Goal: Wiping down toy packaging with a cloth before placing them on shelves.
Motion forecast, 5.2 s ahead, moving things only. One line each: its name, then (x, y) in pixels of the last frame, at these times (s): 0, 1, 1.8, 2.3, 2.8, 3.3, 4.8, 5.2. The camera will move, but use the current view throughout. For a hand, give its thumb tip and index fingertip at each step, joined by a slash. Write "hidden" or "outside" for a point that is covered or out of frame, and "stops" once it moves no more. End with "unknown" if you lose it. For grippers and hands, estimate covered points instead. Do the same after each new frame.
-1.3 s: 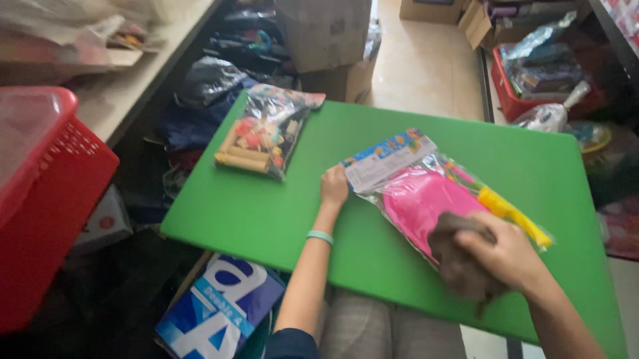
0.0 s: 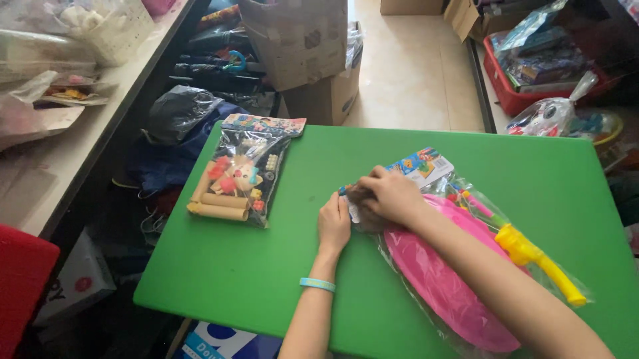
pink fishing toy set in clear bag: (449, 254) (468, 246) (453, 245) (464, 243) (454, 238) (434, 246) (436, 247) (433, 251)
brown cloth: (367, 207) (376, 254) (478, 193) (416, 224) (474, 286) (511, 350) (549, 315) (436, 187)
left hand: (342, 197)/(345, 193) (357, 214)/(357, 213) (356, 207)/(353, 211) (368, 213)/(370, 223) (365, 211)/(366, 218) (352, 208)/(357, 216) (354, 203)/(354, 208) (350, 206)/(350, 213)
right hand: (364, 202)/(360, 185) (372, 237)/(364, 213) (474, 183)/(476, 167) (390, 239)/(387, 218) (460, 325)/(449, 302) (502, 345)/(500, 314) (529, 300)/(541, 283) (426, 190)/(433, 173)

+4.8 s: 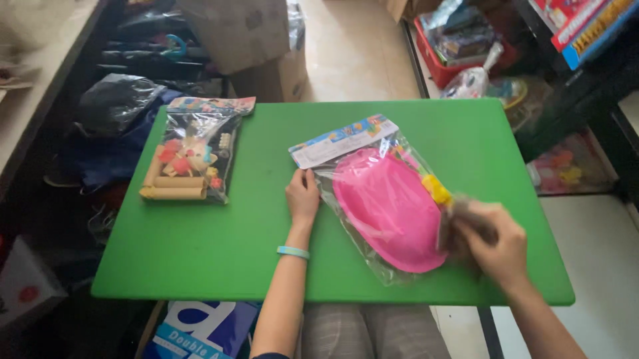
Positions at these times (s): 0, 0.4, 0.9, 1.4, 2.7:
pink fishing toy set in clear bag: (383, 197) (382, 202) (359, 223) (333, 205) (348, 200)
brown cloth: (465, 229) (378, 142) (417, 253) (367, 191) (478, 251)
left hand: (309, 166)/(310, 172) (306, 170)/(307, 178) (300, 170)/(300, 177) (267, 170)/(270, 175) (288, 152)/(294, 164)
right hand: (453, 222)/(460, 207) (371, 147)/(376, 132) (424, 252)/(422, 230) (348, 212)/(343, 192) (365, 264)/(388, 201)

